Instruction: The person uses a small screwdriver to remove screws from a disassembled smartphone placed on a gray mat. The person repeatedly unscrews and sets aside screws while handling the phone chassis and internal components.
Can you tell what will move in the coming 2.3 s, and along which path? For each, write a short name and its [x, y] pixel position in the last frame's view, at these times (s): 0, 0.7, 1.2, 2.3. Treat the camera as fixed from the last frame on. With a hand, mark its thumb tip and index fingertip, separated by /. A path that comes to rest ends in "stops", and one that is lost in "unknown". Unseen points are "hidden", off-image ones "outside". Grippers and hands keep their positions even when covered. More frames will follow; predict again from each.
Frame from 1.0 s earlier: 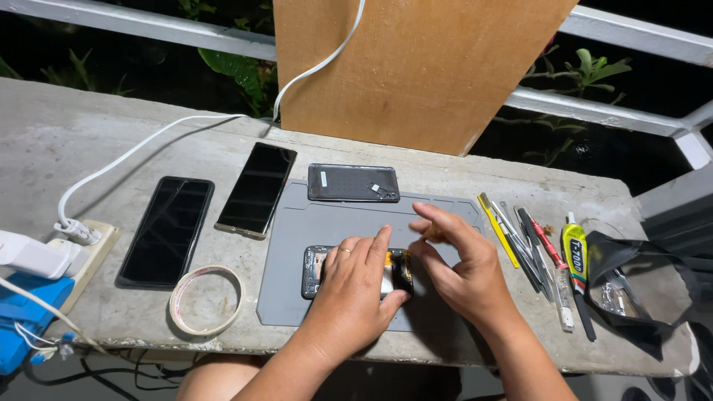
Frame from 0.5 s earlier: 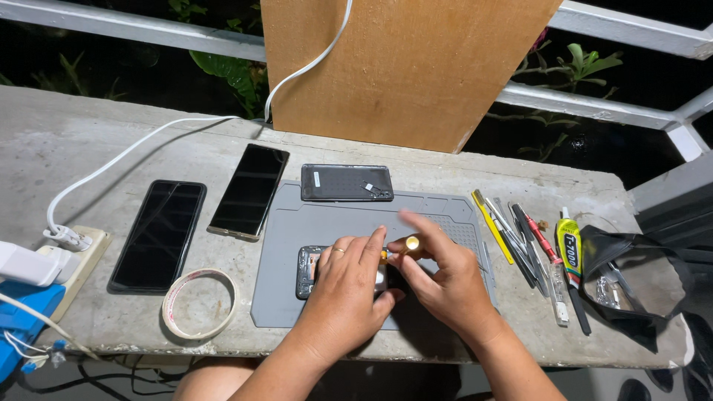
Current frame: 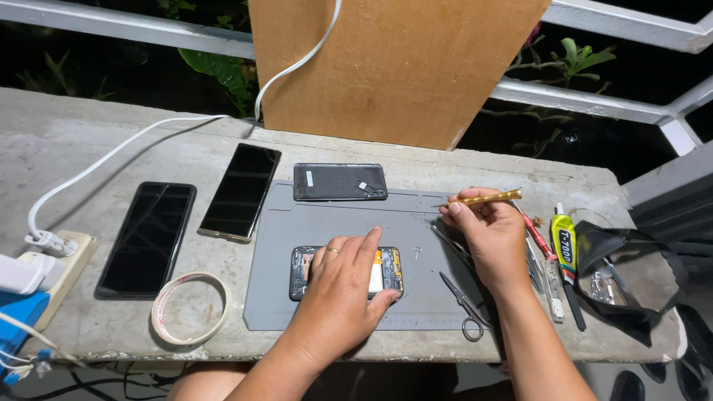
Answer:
small gold screwdriver: [482, 199] [460, 197] [465, 196] [447, 270]
right hand: [454, 206]/[461, 196] [437, 203]/[440, 194] [444, 202]/[446, 194] [423, 278]/[420, 267]

